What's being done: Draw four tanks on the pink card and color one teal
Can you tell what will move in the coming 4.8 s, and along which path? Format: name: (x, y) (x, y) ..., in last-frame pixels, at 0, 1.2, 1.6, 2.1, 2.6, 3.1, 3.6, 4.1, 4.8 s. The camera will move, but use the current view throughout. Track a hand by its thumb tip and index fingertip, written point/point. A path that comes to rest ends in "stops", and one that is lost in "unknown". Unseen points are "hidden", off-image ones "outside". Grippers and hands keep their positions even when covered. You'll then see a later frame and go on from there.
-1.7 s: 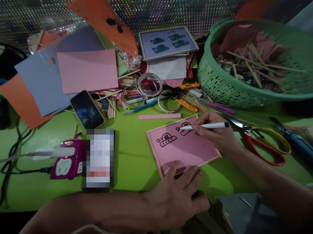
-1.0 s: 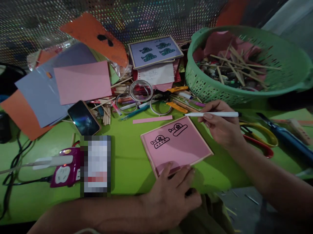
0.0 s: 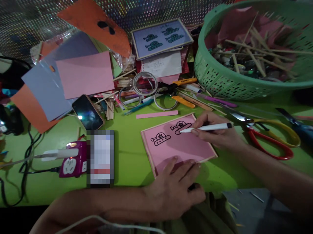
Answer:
white marker with black tip: (206, 128) (205, 129) (208, 126) (207, 127) (208, 126) (211, 124) (211, 125) (215, 122) (213, 122)
right hand: (190, 131)/(197, 131) (190, 132)/(197, 132) (192, 128)/(200, 129) (193, 129)/(199, 130) (193, 128)/(200, 128) (194, 126)/(201, 127) (194, 127)/(202, 128) (197, 123)/(205, 123) (196, 123)/(204, 125)

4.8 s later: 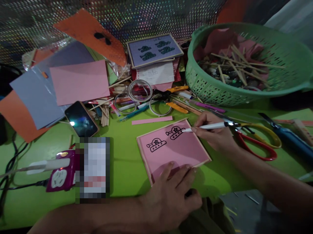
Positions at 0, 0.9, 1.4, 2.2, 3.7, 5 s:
white marker with black tip: (206, 127) (232, 137) (231, 144) (229, 145) (190, 165) (190, 166)
left hand: (191, 204)/(194, 194) (196, 195)/(191, 186) (200, 224)/(194, 208) (183, 220)/(183, 210) (182, 215)/(185, 210) (181, 216)/(186, 211)
right hand: (190, 129)/(198, 130) (212, 133)/(214, 130) (222, 141)/(218, 138) (218, 143)/(217, 140) (177, 162)/(183, 165) (177, 163)/(183, 166)

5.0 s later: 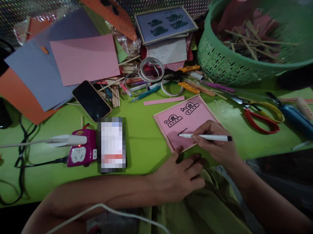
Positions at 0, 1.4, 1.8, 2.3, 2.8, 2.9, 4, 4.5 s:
white marker with black tip: (205, 137) (215, 139) (211, 141) (209, 141) (213, 140) (215, 139) (218, 130) (217, 130)
right hand: (191, 136)/(198, 137) (199, 136)/(206, 138) (195, 140)/(202, 141) (194, 140)/(201, 142) (197, 137)/(204, 140) (200, 135)/(206, 139) (203, 126)/(210, 131) (203, 126)/(210, 130)

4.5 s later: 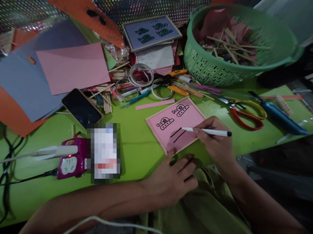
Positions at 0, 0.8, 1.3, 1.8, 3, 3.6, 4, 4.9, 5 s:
white marker with black tip: (206, 131) (206, 130) (207, 131) (199, 138) (207, 131) (216, 123) (199, 138) (196, 139) (196, 139)
right hand: (193, 127)/(200, 131) (193, 128)/(199, 131) (193, 128)/(200, 131) (185, 138)/(191, 139) (193, 127)/(199, 131) (206, 120)/(209, 120) (188, 138)/(193, 138) (184, 139)/(189, 139) (184, 138)/(190, 139)

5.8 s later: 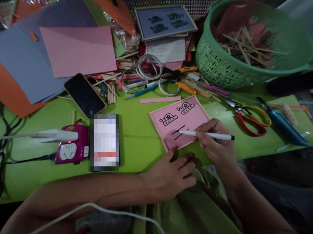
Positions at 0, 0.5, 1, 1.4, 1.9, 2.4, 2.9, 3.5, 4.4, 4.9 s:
white marker with black tip: (206, 135) (199, 138) (198, 138) (197, 140) (200, 142) (208, 138) (213, 130) (213, 131) (218, 133) (227, 123)
right hand: (194, 132)/(201, 134) (185, 137)/(192, 137) (184, 137)/(191, 138) (184, 139)/(191, 139) (187, 139)/(193, 142) (194, 136)/(200, 137) (200, 126)/(207, 130) (201, 126)/(207, 130) (204, 128)/(210, 132) (214, 121)/(221, 118)

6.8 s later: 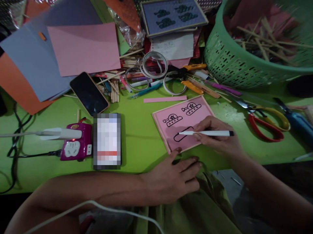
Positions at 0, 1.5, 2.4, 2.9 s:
white marker with black tip: (206, 133) (205, 129) (212, 128) (215, 129)
right hand: (192, 134)/(196, 134) (190, 131)/(196, 130) (195, 126)/(205, 129) (198, 127)/(208, 130)

